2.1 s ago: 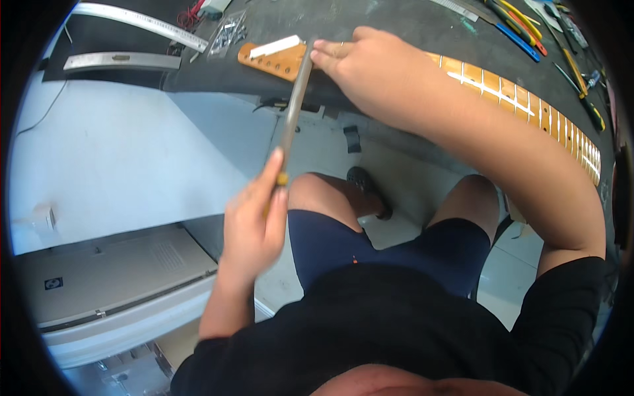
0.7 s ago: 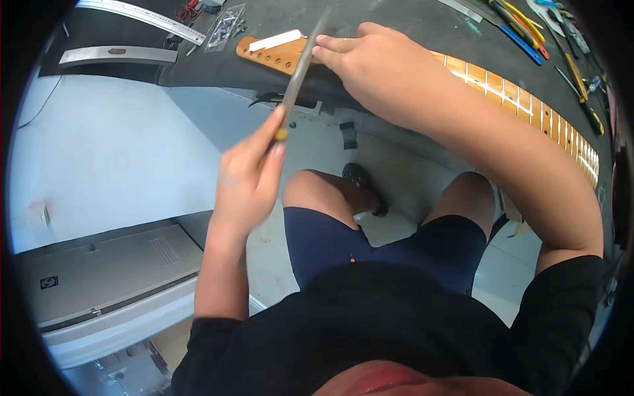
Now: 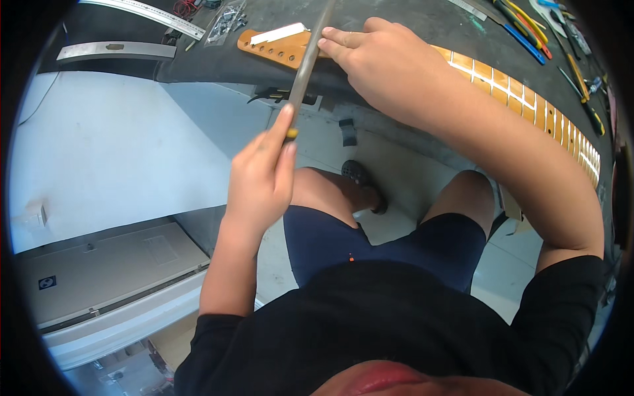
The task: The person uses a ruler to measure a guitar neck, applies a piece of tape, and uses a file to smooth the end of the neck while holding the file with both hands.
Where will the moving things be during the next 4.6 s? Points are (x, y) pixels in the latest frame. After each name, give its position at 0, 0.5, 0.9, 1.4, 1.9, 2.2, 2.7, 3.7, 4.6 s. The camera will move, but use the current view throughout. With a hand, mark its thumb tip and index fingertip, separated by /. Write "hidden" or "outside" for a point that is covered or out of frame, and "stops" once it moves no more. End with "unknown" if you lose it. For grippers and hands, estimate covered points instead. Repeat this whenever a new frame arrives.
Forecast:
metal file with black and yellow handle: (299, 89) (293, 114) (300, 78) (283, 133) (299, 60) (300, 69) (238, 8) (229, 16) (242, 40)
left hand: (285, 161)/(288, 120) (283, 167)/(285, 125) (284, 149)/(288, 107) (276, 170)/(280, 126) (279, 127)/(289, 82) (283, 121)/(289, 80) (236, 22)/(237, 3) (216, 36)/(224, 9) (237, 66)/(231, 39)
right hand: (362, 64)/(331, 38) (358, 71)/(328, 41) (358, 68)/(329, 39) (356, 72)/(327, 43) (353, 63)/(327, 38) (359, 64)/(328, 36) (364, 69)/(345, 34) (378, 79)/(340, 30) (369, 73)/(338, 38)

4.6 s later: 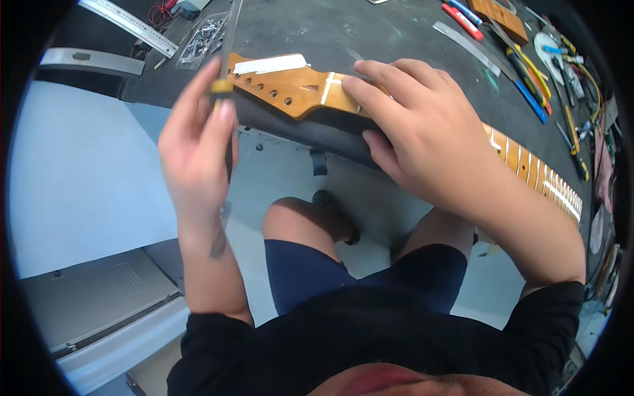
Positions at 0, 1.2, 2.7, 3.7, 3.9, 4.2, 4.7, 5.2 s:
metal file with black and yellow handle: (225, 71) (286, 168) (285, 194) (279, 193) (298, 124) (296, 117) (277, 191) (295, 116)
left hand: (219, 109)/(210, 68) (279, 240)/(275, 195) (279, 245)/(278, 203) (274, 238)/(275, 190) (282, 201)/(284, 147) (278, 204)/(277, 152) (269, 243)/(270, 193) (276, 203)/(279, 147)
right hand: (378, 129)/(353, 87) (369, 113)/(336, 79) (359, 111)/(334, 76) (362, 113)/(329, 76) (372, 108)/(337, 72) (367, 107)/(334, 72) (358, 110)/(331, 71) (363, 111)/(336, 74)

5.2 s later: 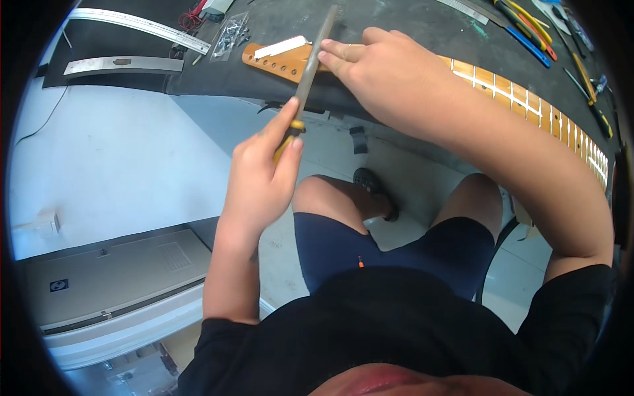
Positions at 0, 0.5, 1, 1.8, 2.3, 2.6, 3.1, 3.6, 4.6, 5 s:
metal file with black and yellow handle: (305, 87) (294, 137) (305, 96) (294, 137) (307, 101) (306, 106) (301, 116) (297, 136) (292, 138) (292, 141)
left hand: (293, 155)/(295, 111) (287, 176)/(287, 134) (288, 163)/(292, 119) (287, 177)/(290, 138) (292, 163)/(296, 122) (293, 168)/(294, 128) (292, 173)/(294, 130) (289, 186)/(290, 145) (285, 177)/(288, 137) (285, 172)/(289, 132)

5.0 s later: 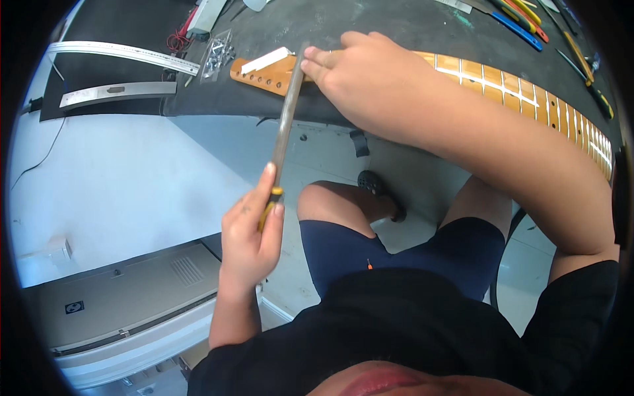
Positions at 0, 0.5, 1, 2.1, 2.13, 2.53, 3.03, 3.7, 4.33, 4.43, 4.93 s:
metal file with black and yellow handle: (281, 148) (295, 85) (282, 125) (297, 80) (292, 96) (285, 133) (293, 90) (279, 157) (207, 45) (213, 42) (202, 49)
left hand: (277, 182)/(276, 140) (279, 159)/(280, 116) (276, 165)/(276, 122) (280, 161)/(281, 117) (280, 167)/(280, 124) (278, 180)/(277, 137) (282, 163)/(282, 118) (274, 213)/(263, 175) (207, 63)/(204, 39) (206, 65)/(207, 38) (198, 71)/(201, 43)
right hand: (344, 81)/(318, 57) (346, 72)/(318, 48) (345, 79)/(317, 56) (349, 71)/(319, 48) (349, 73)/(321, 50) (352, 73)/(316, 52) (351, 72)/(315, 51) (348, 73)/(321, 51) (371, 86)/(327, 52) (377, 89)/(332, 52) (377, 90)/(331, 53)

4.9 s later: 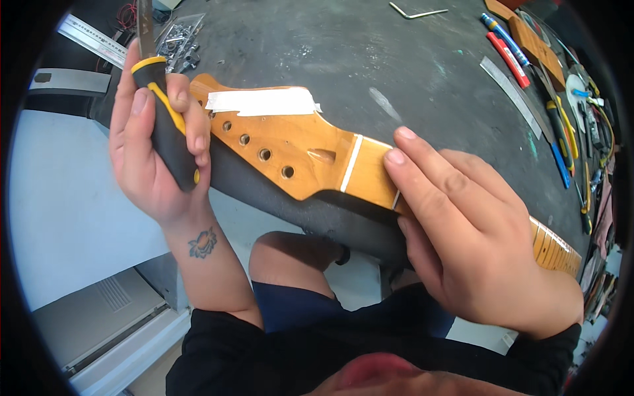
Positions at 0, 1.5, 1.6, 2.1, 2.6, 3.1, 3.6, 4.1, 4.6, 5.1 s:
metal file with black and yellow handle: (148, 55) (155, 51) (156, 56) (167, 76) (253, 254) (270, 274) (289, 214) (301, 229) (275, 235) (292, 179)
left hand: (133, 103)/(149, 40) (144, 82)/(155, 33) (142, 82)/(154, 31) (151, 81)/(154, 34) (245, 329)/(227, 271) (259, 343)/(244, 286) (266, 299)/(262, 239) (272, 312)/(272, 259) (261, 305)/(254, 255) (266, 265)/(270, 204)
right hand: (428, 217)/(401, 158) (402, 254)/(383, 228) (415, 229)/(390, 166) (403, 214)/(374, 134) (410, 181)/(393, 127) (405, 176)/(369, 118) (414, 208)/(390, 135) (402, 182)/(375, 116) (399, 172)/(368, 111) (394, 179)/(371, 114)

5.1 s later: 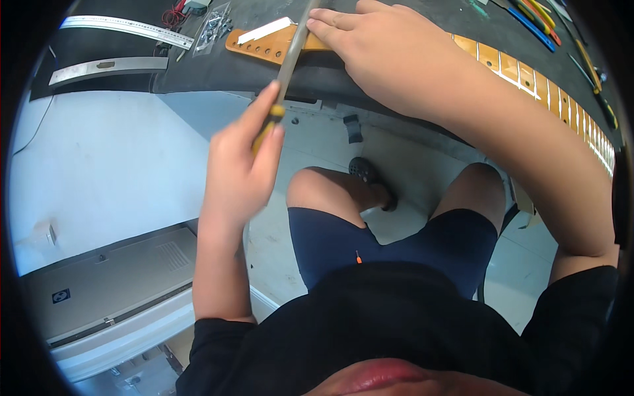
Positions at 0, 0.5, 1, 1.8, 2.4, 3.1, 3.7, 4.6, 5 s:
metal file with black and yellow handle: (287, 71) (275, 129) (288, 73) (286, 96) (286, 89) (285, 111) (289, 75) (276, 112) (281, 77)
left hand: (274, 135)/(276, 91) (267, 177)/(268, 132) (277, 135)/(276, 90) (278, 155)/(279, 109) (275, 158)/(273, 112) (279, 165)/(279, 121) (274, 146)/(274, 99) (263, 176)/(263, 133) (263, 139)/(264, 96)
right hand: (356, 58)/(331, 25) (353, 58)/(317, 26) (355, 52)/(316, 20) (347, 56)/(316, 14) (345, 63)/(312, 23) (351, 58)/(319, 22) (347, 57)/(314, 19) (352, 52)/(315, 25) (351, 48)/(314, 18)

